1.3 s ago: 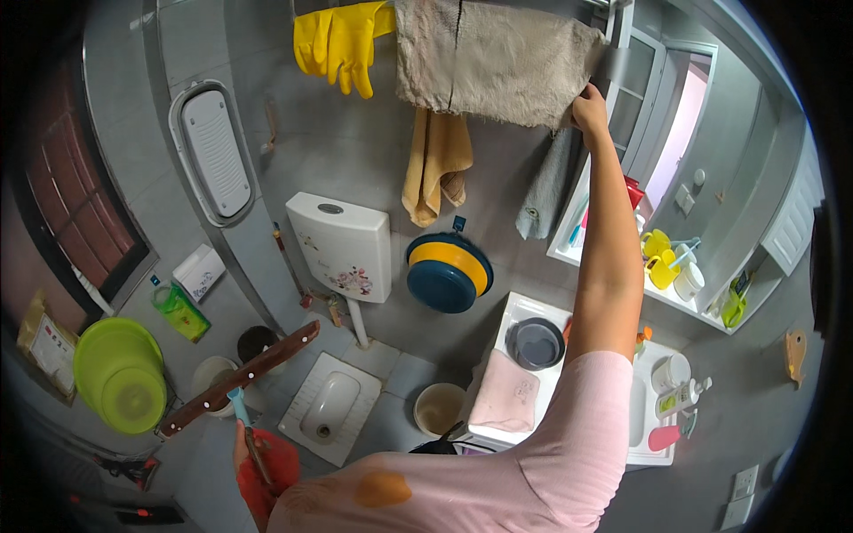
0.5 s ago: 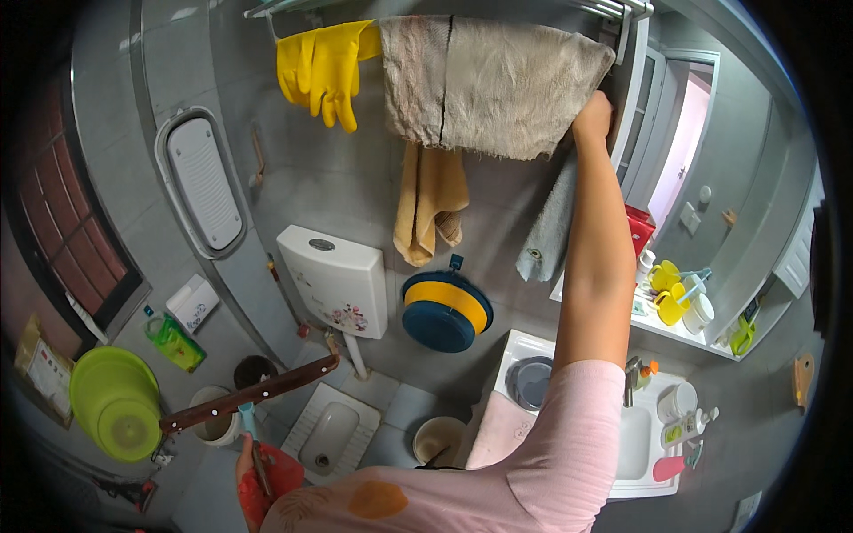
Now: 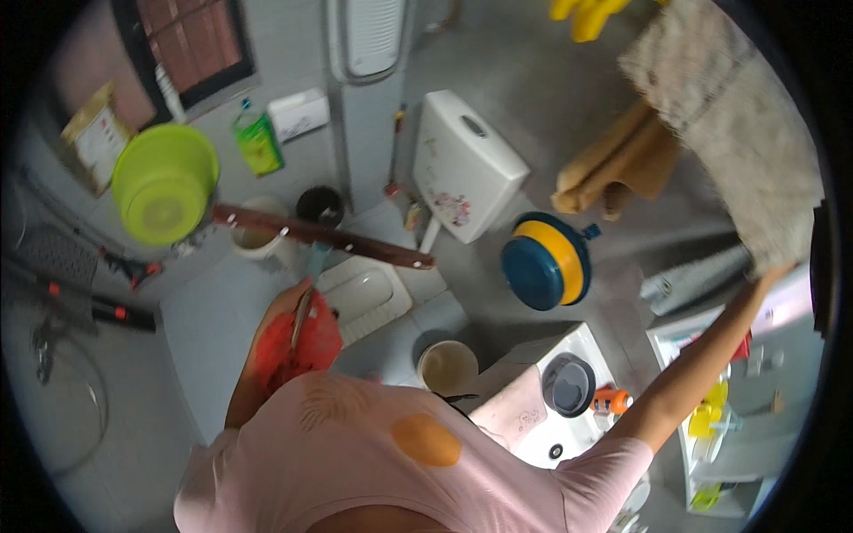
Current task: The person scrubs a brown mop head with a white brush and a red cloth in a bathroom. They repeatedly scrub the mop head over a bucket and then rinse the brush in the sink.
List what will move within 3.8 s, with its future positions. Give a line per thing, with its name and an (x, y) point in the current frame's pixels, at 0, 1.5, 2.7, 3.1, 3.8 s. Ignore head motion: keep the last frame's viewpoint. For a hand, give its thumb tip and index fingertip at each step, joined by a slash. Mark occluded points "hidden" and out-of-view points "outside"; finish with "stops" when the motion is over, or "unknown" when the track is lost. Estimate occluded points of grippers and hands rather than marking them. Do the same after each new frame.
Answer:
flat mop with brown head: (324, 237) (295, 209) (313, 222) (315, 224) (306, 216)
red plastic bag: (299, 341) (266, 274) (293, 270) (290, 273) (283, 269)
left hand: (300, 277)/(305, 302) (286, 233)/(289, 245) (310, 241)/(314, 248) (311, 244)/(310, 252) (302, 238)/(300, 247)
right hand: (764, 224)/(773, 223) (302, 246)/(306, 240) (295, 223)/(297, 220) (295, 241)/(296, 242) (290, 246)/(291, 243)

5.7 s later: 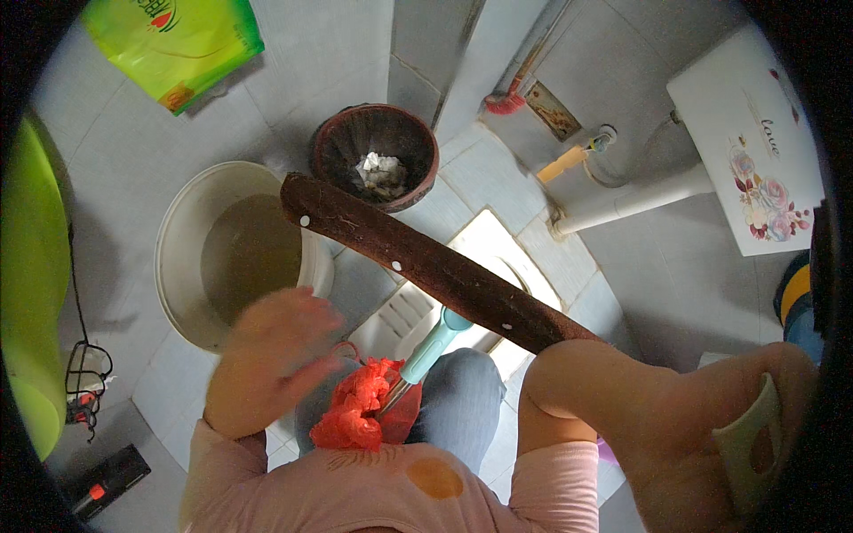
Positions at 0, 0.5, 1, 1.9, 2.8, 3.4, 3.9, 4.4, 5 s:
flat mop with brown head: (446, 277) (446, 277) (446, 277) (446, 277) (446, 277) (446, 277) (446, 277) (457, 248) (468, 172)
white comb-like brush: (750, 446) (749, 474) (745, 465) (713, 472) (664, 370) (667, 366) (668, 364) (432, 221) (448, 161)
red plastic bag: (365, 406) (365, 406) (365, 406) (365, 406) (365, 406) (365, 406) (365, 406) (380, 393) (411, 335)
left hand: (332, 369)/(317, 326) (343, 462)/(378, 479) (373, 413)/(386, 400) (364, 408)/(374, 397) (351, 383)/(358, 369) (329, 353)/(334, 334) (369, 337)/(377, 315) (441, 325)/(451, 333) (459, 246)/(465, 258)

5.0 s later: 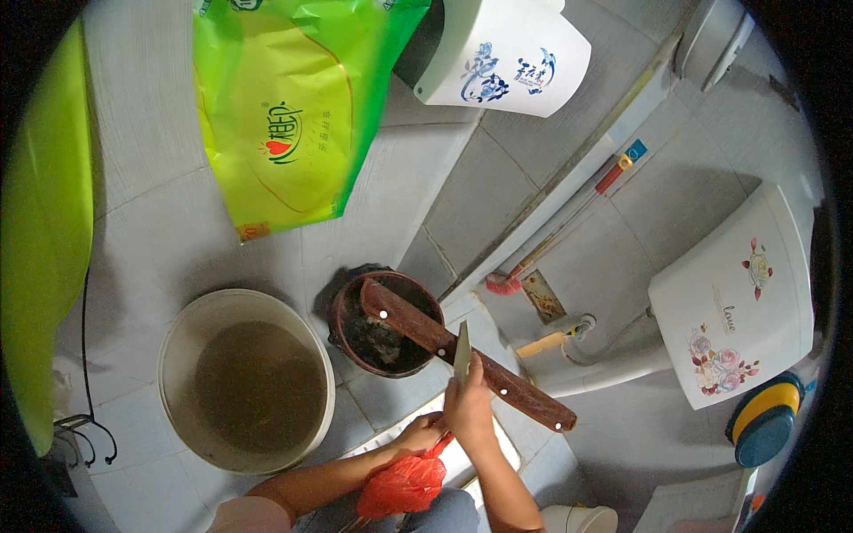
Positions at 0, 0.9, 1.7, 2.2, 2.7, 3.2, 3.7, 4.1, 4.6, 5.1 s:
flat mop with brown head: (473, 362) (483, 372) (482, 375) (489, 379) (479, 374) (479, 374) (478, 375) (473, 373) (472, 370) (479, 374)
white comb-like brush: (462, 354) (421, 321) (400, 306) (386, 301) (378, 298) (407, 306) (434, 330) (430, 307) (417, 301) (431, 302)
right hand: (452, 381)/(475, 352) (402, 366)/(423, 332) (386, 351)/(404, 317) (385, 352)/(398, 315) (383, 355)/(396, 316) (399, 355)/(418, 318) (423, 360)/(443, 330) (433, 324)/(444, 301) (431, 308)/(434, 297) (454, 317)/(451, 296)

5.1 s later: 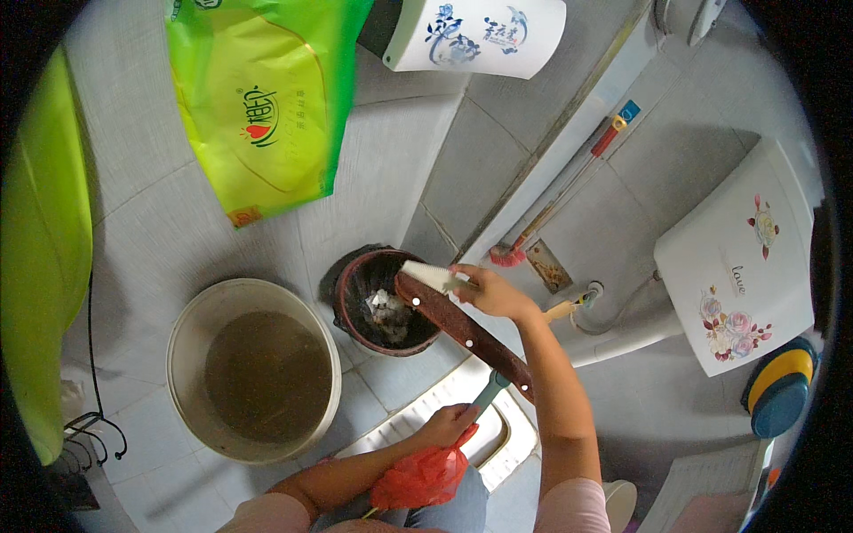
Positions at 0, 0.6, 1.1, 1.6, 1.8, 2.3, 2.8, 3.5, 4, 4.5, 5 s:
flat mop with brown head: (488, 348) (485, 350) (446, 317) (452, 291) (433, 269) (383, 257) (362, 255) (357, 258) (345, 254) (354, 253) (349, 258)
white comb-like brush: (433, 277) (440, 283) (457, 322) (499, 333) (507, 340) (383, 284) (394, 295) (409, 307) (390, 305) (417, 313) (391, 300)
red plastic bag: (420, 477) (417, 477) (397, 451) (388, 447) (373, 448) (335, 435) (320, 427) (317, 427) (307, 427) (308, 432) (309, 441)
left hand: (476, 406)/(475, 423) (472, 408)/(472, 415) (445, 384)/(446, 401) (438, 367)/(443, 379) (420, 356)/(430, 365) (368, 329)/(371, 343) (351, 326)/(358, 344) (345, 328)/(352, 346) (330, 323)/(341, 341) (329, 323)/(339, 342) (331, 329)/(343, 349)
right hand: (457, 290)/(453, 270) (456, 299)/(455, 277) (458, 351)/(474, 326) (483, 369)/(509, 348) (490, 375)/(516, 354) (383, 332)/(416, 296) (392, 332)/(414, 308) (399, 337)/(420, 315) (391, 338)/(414, 316) (400, 340)/(421, 320) (387, 335)/(412, 315)

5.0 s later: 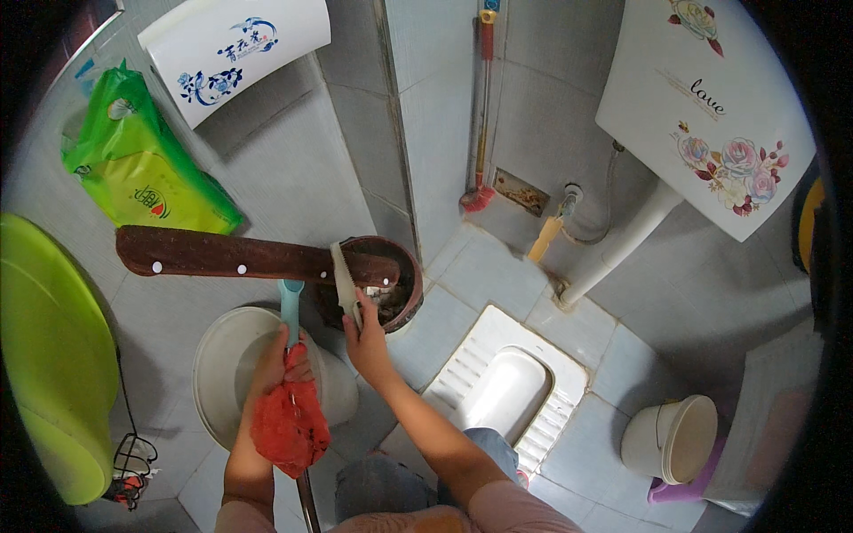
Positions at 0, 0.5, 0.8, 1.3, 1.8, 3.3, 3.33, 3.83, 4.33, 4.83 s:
flat mop with brown head: (277, 261) (266, 257) (262, 257) (261, 260) (259, 258) (247, 275) stops
white comb-like brush: (345, 282) (381, 286) (373, 293) (374, 304) (393, 304) (385, 279) (380, 279) (409, 279) (380, 313) (393, 308)
red plastic bag: (291, 424) (281, 427) (276, 426) (277, 429) (276, 428) (268, 441) stops
left hand: (283, 323)/(302, 337) (267, 325)/(290, 337) (261, 326)/(284, 337) (264, 326)/(286, 338) (261, 327)/(283, 339) (250, 340)/(275, 353) (248, 342)/(273, 354) stops
right hand: (355, 315)/(369, 290) (378, 320)/(395, 298) (371, 327)/(386, 305) (375, 335)/(389, 312) (384, 332)/(400, 309) (393, 304)/(401, 279) (389, 304)/(396, 278) (408, 305)/(417, 282) (390, 340)/(402, 315) (399, 339)/(411, 316)

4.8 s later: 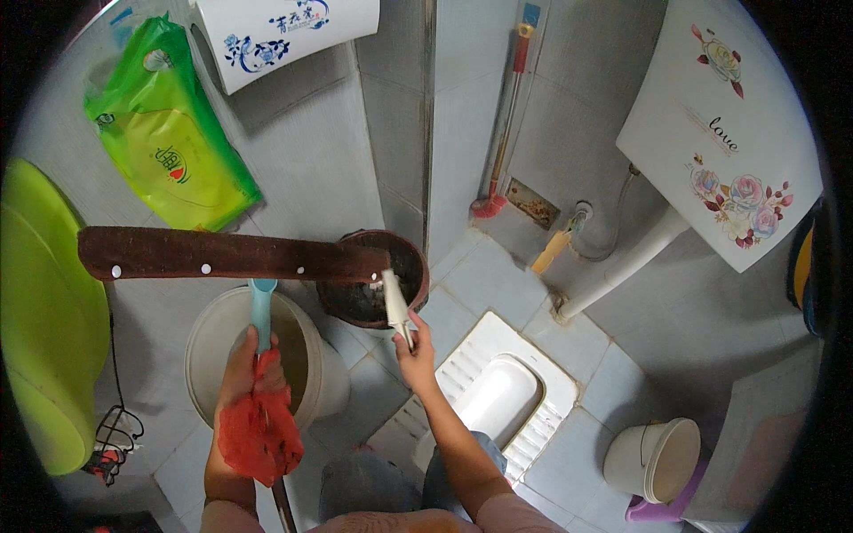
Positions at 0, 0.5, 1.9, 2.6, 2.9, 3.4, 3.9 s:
flat mop with brown head: (253, 257) (242, 258) (239, 258) (434, 264) (456, 269) (362, 229) (256, 172)
white comb-like brush: (396, 305) (410, 281) (421, 255) (449, 337) (461, 342) (519, 386) (478, 291)
red plastic bag: (260, 432) (254, 436) (253, 440) (366, 420) (384, 416) (352, 422) (293, 420)
left hand: (247, 328)/(271, 342) (239, 330)/(264, 343) (239, 332)/(266, 346) (405, 338)/(400, 340) (437, 348)/(442, 349) (387, 334)/(377, 343) (308, 307)/(298, 311)
right hand: (399, 336)/(413, 315) (397, 290)/(391, 293) (399, 272)/(398, 280) (437, 321)/(433, 305) (452, 328)/(442, 317) (503, 393)/(501, 395) (449, 308)/(444, 308)

